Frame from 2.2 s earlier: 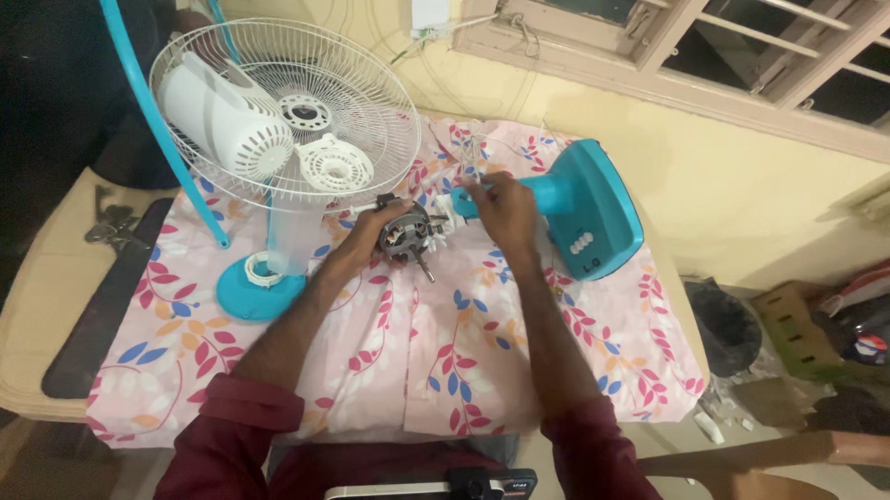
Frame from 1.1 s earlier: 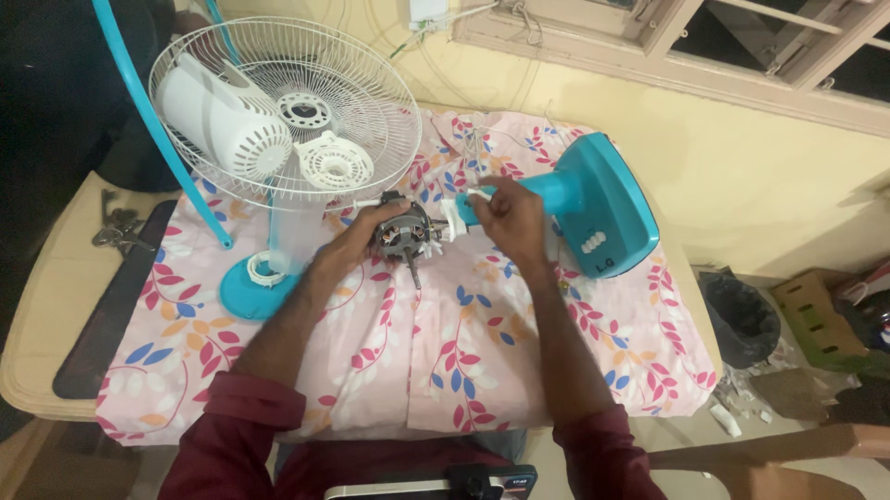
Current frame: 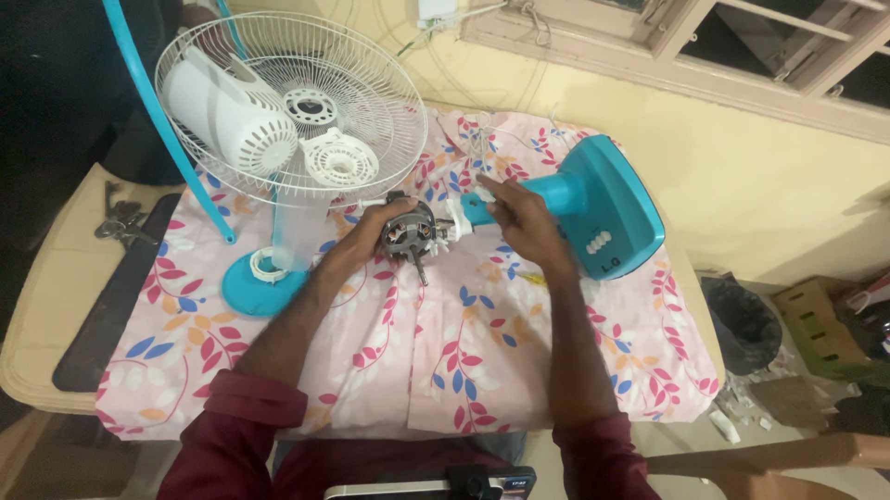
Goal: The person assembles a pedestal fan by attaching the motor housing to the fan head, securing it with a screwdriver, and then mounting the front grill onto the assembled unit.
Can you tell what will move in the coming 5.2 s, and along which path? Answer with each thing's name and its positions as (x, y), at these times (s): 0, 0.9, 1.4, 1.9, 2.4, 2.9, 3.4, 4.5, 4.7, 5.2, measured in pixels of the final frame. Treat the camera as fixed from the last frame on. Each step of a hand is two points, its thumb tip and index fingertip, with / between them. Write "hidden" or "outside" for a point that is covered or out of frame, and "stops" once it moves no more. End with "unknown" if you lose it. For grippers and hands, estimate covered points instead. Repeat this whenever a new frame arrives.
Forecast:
left hand: (411, 200)/(418, 230) (406, 200)/(419, 225) (405, 202)/(417, 226) (407, 203)/(418, 228) (407, 203)/(418, 228) (411, 217)/(415, 221) (412, 227)/(409, 208) (413, 218)/(413, 218) stops
right hand: (486, 208)/(478, 173) (475, 189)/(494, 200) (480, 206)/(475, 179) (475, 197)/(483, 183) (480, 211)/(486, 196) (475, 196)/(497, 200) (493, 230)/(481, 197) (477, 208)/(485, 184) (476, 202)/(482, 190) (542, 191)/(544, 211)

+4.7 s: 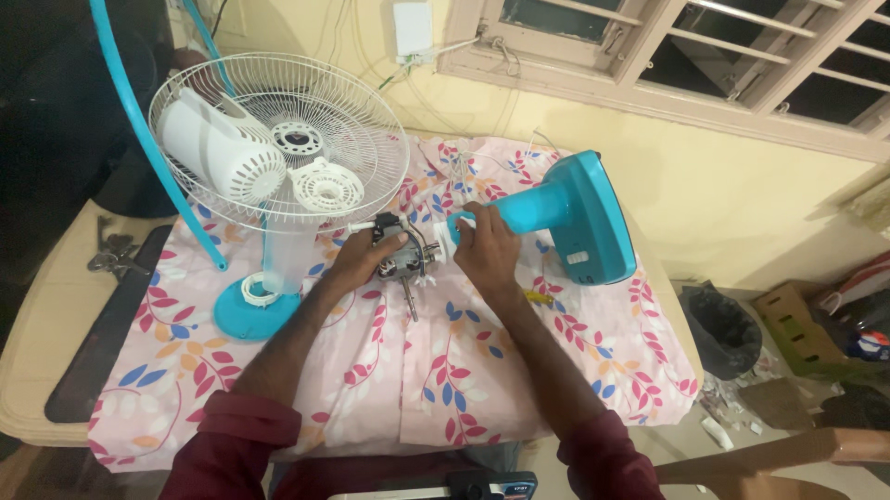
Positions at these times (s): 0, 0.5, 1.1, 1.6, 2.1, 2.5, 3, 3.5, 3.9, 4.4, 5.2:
teal fan stand with motor: (531, 211) (533, 205) (547, 207) (546, 207) (553, 206) (524, 224) (546, 208) (544, 207) (543, 206) (533, 208) (532, 207)
left hand: (402, 238)/(401, 241) (401, 233)/(406, 241) (421, 230)/(424, 236) (423, 235)/(416, 239) (420, 237)/(416, 241) (417, 238)/(416, 240) (423, 236)/(417, 231) (415, 238)/(413, 239) (416, 240)/(417, 226) (417, 235)/(414, 219) (421, 239)/(410, 215)
right hand: (461, 219)/(466, 208) (523, 207)/(527, 226) (534, 203)/(525, 207) (513, 210)/(531, 209) (492, 222)/(481, 202) (498, 222)/(476, 213) (498, 203)/(484, 200) (485, 217)/(476, 209) (506, 233)/(481, 230) (431, 253)/(436, 236) (471, 223)/(462, 219)

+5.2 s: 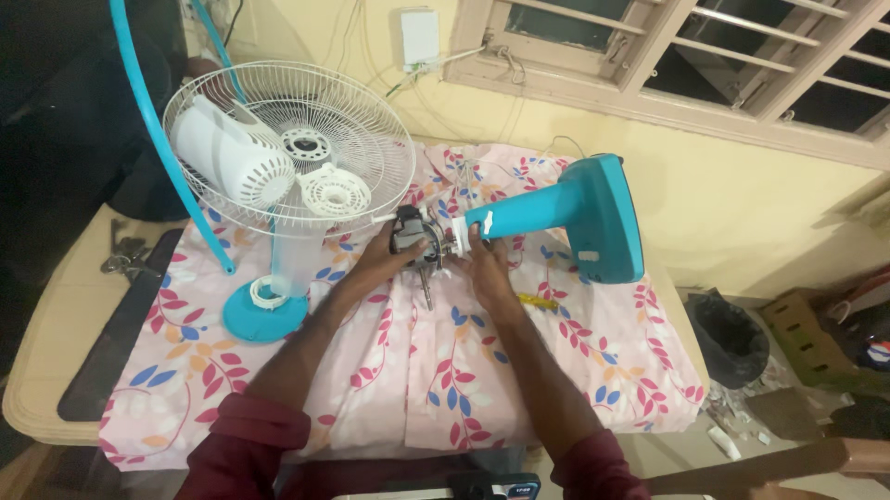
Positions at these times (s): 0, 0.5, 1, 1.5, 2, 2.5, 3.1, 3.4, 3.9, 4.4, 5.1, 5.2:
white plastic motor housing: (232, 156) (232, 156) (232, 156) (232, 156) (232, 156) (232, 156) (232, 156) (232, 156) (232, 156) (229, 149) (262, 142) (268, 142)
left hand: (426, 242)/(415, 218) (401, 285)/(392, 224) (400, 280)/(390, 225) (406, 273)/(398, 225) (409, 274)/(401, 226) (407, 267)/(398, 221) (417, 270)/(405, 224) (417, 270)/(406, 222) (395, 240)/(394, 226) (325, 176)/(244, 133) (326, 171)/(285, 146) (318, 169)/(249, 137)
right hand: (476, 226)/(467, 223) (474, 223)/(469, 220) (464, 223)/(470, 215) (463, 223)/(469, 224) (465, 226)/(467, 225) (484, 228)/(481, 197) (483, 223)/(499, 199) (450, 230)/(452, 225) (443, 240)/(446, 230) stops

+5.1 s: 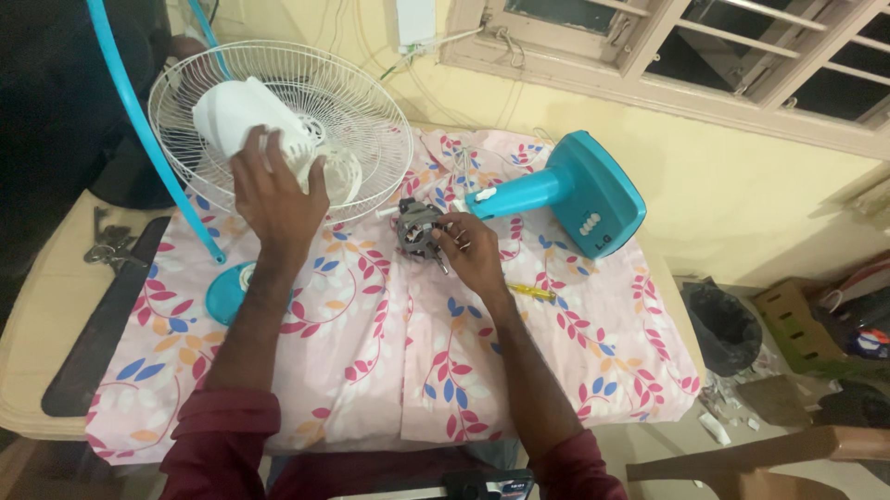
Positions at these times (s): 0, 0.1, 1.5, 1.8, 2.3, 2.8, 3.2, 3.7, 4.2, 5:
teal fan stand with motor: (530, 192) (531, 191) (531, 191) (534, 194) (533, 191) (537, 193) (552, 189) (556, 187) (542, 185) (554, 187)
white plastic motor housing: (252, 125) (258, 125) (443, 187) (429, 191) (390, 178) (396, 187) (373, 181) (358, 172) (375, 181) (371, 176)
left hand: (319, 156)/(276, 129) (311, 155)/(238, 120) (427, 258)/(433, 212) (424, 240)/(385, 165) (391, 221)/(342, 155) (387, 219)/(376, 167) (359, 195)/(364, 160) (333, 185)/(351, 157) (359, 186)/(376, 161) (352, 186)/(375, 158)
right hand: (437, 232)/(442, 219) (438, 232)/(444, 219) (451, 222)/(487, 182) (434, 239)/(463, 194) (472, 224)/(470, 220) (460, 214)/(459, 210) (491, 206)/(489, 204) (501, 202)/(493, 203) (477, 202)/(477, 195) (491, 203)/(482, 194)

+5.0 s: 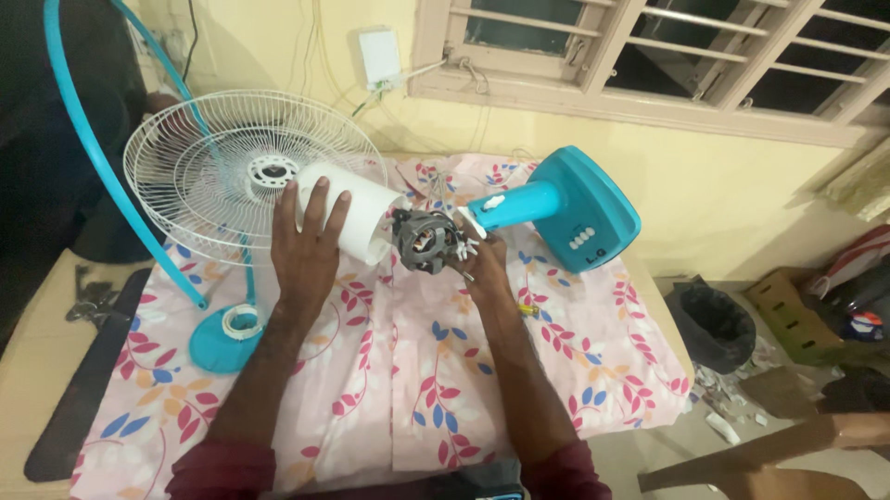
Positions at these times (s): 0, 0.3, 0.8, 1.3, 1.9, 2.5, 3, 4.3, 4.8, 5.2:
teal fan stand with motor: (526, 204) (526, 202) (527, 203) (522, 205) (518, 187) (525, 196) (528, 204) (529, 213) (533, 225) (524, 229)
white plastic motor housing: (345, 211) (343, 212) (385, 224) (396, 234) (400, 243) (416, 253) (403, 266) (413, 272) (408, 265) (394, 257)
left hand: (326, 223)/(346, 194) (324, 222)/(345, 194) (362, 235)/(385, 208) (374, 258)/(373, 207) (379, 256)/(396, 232) (400, 273)/(404, 239) (380, 285)/(400, 241) (390, 293)/(411, 251) (398, 291)/(391, 236) (389, 282)/(374, 230)
right hand: (466, 225)/(457, 217) (467, 227)/(460, 220) (476, 231)/(466, 222) (479, 241)/(469, 228) (458, 255)/(457, 233) (485, 222)/(477, 226) (478, 239)/(459, 227) (501, 219)/(505, 208) (513, 223)/(504, 220) (496, 220)/(488, 223)

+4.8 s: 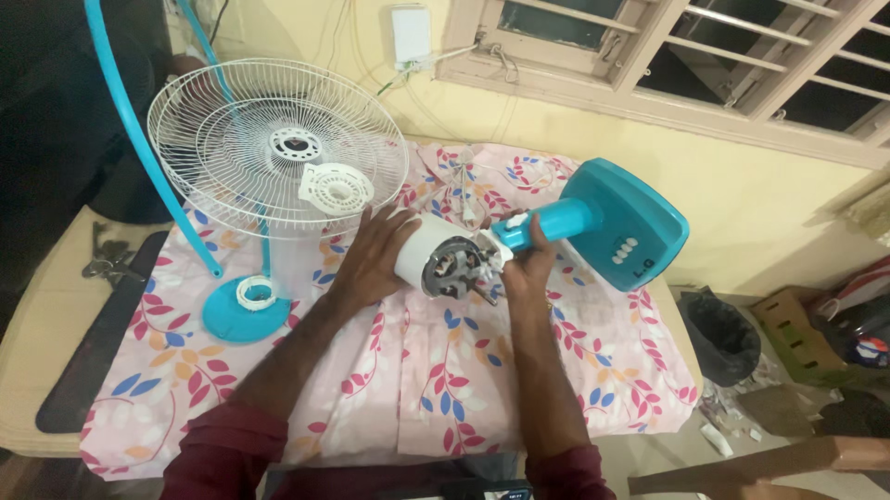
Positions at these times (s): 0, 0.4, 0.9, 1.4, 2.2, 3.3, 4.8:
teal fan stand with motor: (558, 222) (548, 225) (550, 227) (562, 226) (565, 215) (556, 204) (559, 222)
white plastic motor housing: (430, 251) (417, 243) (420, 236) (429, 234) (435, 249) (438, 271) (442, 265)
left hand: (416, 277)/(416, 221) (408, 267)/(400, 213) (424, 270)/(386, 197) (421, 272)/(377, 190) (406, 272)/(406, 205) (405, 296)/(424, 225) (410, 297)/(422, 221)
right hand: (537, 218)/(529, 215) (520, 214)/(511, 216) (533, 217)/(506, 216) (554, 216)/(525, 212) (556, 207)/(531, 203) (544, 205)/(520, 202) (551, 213)/(523, 214)

